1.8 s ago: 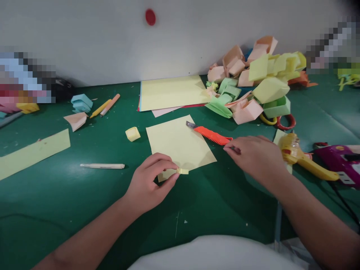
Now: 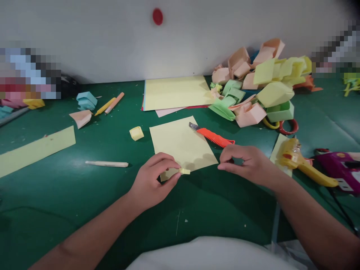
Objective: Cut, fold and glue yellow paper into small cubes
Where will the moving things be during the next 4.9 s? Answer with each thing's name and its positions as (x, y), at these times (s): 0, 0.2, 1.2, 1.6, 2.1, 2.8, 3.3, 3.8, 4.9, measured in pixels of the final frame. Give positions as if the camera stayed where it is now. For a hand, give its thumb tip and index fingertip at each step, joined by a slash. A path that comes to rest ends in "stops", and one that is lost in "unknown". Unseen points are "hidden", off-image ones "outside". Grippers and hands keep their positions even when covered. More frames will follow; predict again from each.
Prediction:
small yellow paper cube: (136, 133) (136, 133) (136, 133) (136, 133) (136, 133) (136, 133) (136, 133) (159, 148) (185, 173)
small folded yellow paper strip: (184, 172) (185, 171) (186, 172) (187, 171) (187, 173) (186, 184) (202, 168) (204, 159) (188, 167)
left hand: (176, 172)/(180, 170) (177, 172)/(180, 170) (177, 172)/(181, 171) (177, 171)/(180, 170) (178, 172)/(181, 171) (180, 184)/(184, 181) (144, 143)/(132, 123) (160, 155)/(159, 141) (185, 179)/(190, 166)
right hand: (217, 164)/(227, 169) (219, 161)/(218, 166) (283, 133)/(284, 142) (283, 151)/(281, 152) (274, 146)/(268, 141) (189, 186)/(187, 185) (205, 169)/(206, 173) (213, 163)/(208, 165) (199, 169)/(190, 171)

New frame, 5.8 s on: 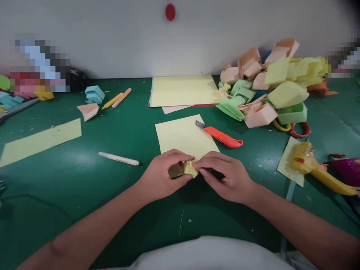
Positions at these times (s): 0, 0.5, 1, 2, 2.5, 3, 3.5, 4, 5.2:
small yellow paper cube: (190, 170) (190, 170) (189, 169) (189, 170) (187, 168) (165, 144) (160, 141) (189, 169) (197, 172)
small folded yellow paper strip: (193, 167) (194, 166) (192, 167) (192, 168) (194, 167) (171, 142) (169, 142) (196, 168) hidden
left hand: (189, 176)/(194, 161) (189, 175)/(191, 158) (189, 175)/(190, 159) (188, 175)/(185, 164) (185, 174)/(184, 162) (164, 149)/(160, 139) (160, 147)/(157, 124) (186, 176)/(186, 150) (181, 179)/(194, 174)
right hand: (204, 170)/(194, 169) (203, 172)/(195, 171) (202, 172)/(193, 171) (202, 172)/(191, 171) (269, 125)/(254, 146) (279, 117)/(272, 116) (248, 132)/(244, 127) (198, 180)/(192, 164) (200, 181)/(196, 168)

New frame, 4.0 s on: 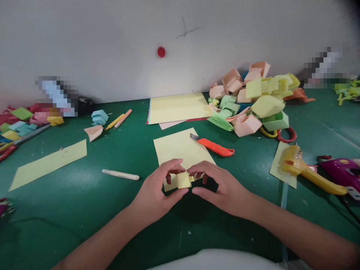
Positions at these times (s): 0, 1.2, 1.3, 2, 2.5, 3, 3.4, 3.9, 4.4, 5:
small yellow paper cube: (183, 180) (189, 183) (190, 182) (191, 184) (195, 188) (197, 180) (194, 183) (194, 178) (198, 182) (193, 185)
small folded yellow paper strip: (192, 178) hidden hidden hidden (206, 195) (204, 190) (201, 193) (195, 189) hidden hidden
left hand: (184, 187)/(182, 162) (179, 190)/(189, 185) (183, 194)/(187, 177) (187, 192)/(195, 175) (191, 194)/(195, 176) (192, 194)/(193, 172) (190, 192)/(193, 176) (183, 185)/(190, 171) (186, 195)/(191, 169) (190, 194)/(191, 178)
right hand: (194, 190)/(188, 175) (196, 190)/(192, 179) (196, 190)/(192, 177) (193, 197)/(190, 178) (203, 179)/(194, 195) (197, 179)/(197, 184) (198, 184)/(196, 186) (200, 179)/(203, 178) (204, 188)/(205, 173) (198, 195)/(195, 176)

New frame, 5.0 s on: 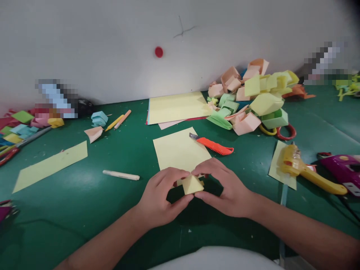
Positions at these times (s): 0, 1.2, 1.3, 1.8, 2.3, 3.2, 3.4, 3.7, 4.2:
small yellow paper cube: (192, 184) (191, 164) (190, 163) (187, 157) (190, 162) (190, 163) (192, 164) (193, 165) (196, 167)
left hand: (190, 193)/(190, 178) (168, 203)/(174, 198) (173, 175)/(174, 182) (173, 153)/(168, 165) (180, 159)/(184, 159) (185, 170)/(186, 160) (187, 172)/(185, 162) (174, 172)/(174, 159) (115, 182)/(120, 171)
right hand: (198, 194)/(194, 176) (193, 168)/(192, 159) (193, 166)/(191, 156) (198, 165)/(191, 155) (199, 162)/(191, 158) (195, 170)/(190, 157) (193, 172)/(189, 155) (197, 171)/(190, 154) (199, 172)/(189, 152)

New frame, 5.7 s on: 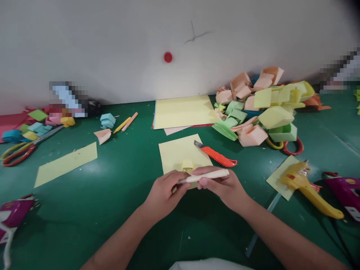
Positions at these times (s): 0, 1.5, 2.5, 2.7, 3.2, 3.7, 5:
white pen: (204, 177) (213, 165) (207, 167) (208, 167) (208, 166) (208, 166) (209, 163)
left hand: (188, 183)/(190, 181) (185, 172)/(187, 165) stops
right hand: (198, 182)/(192, 175) (194, 165)/(196, 162) (191, 166)/(191, 163) (191, 167)/(191, 163) (192, 167)/(192, 162) (192, 167)/(192, 163) (193, 164)/(193, 161)

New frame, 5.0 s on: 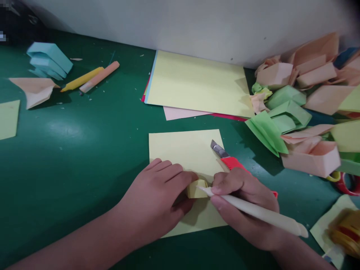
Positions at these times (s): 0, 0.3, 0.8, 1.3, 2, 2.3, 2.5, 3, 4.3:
small yellow paper cube: (197, 189) (197, 189) (197, 188) (196, 189) (197, 189) (197, 189) (197, 189) (197, 189) (192, 183)
white pen: (253, 210) (254, 212) (259, 211) (259, 211) (259, 210) (262, 210) (260, 211) (266, 211) (249, 220)
left hand: (189, 194)/(193, 183) (190, 194)/(195, 183) (188, 193)/(195, 182) (189, 193)/(196, 181) (187, 193)/(195, 182) (188, 192)/(195, 182) (188, 191)/(196, 181) (188, 192)/(195, 182) (183, 187)/(191, 175)
right hand: (214, 199)/(219, 199) (213, 199)/(220, 201) (217, 196)/(225, 199) (216, 197)/(225, 199) (216, 196)/(223, 197) (218, 197)/(224, 198) (216, 197)/(223, 198) (225, 198)/(230, 202) (210, 209)/(214, 207)

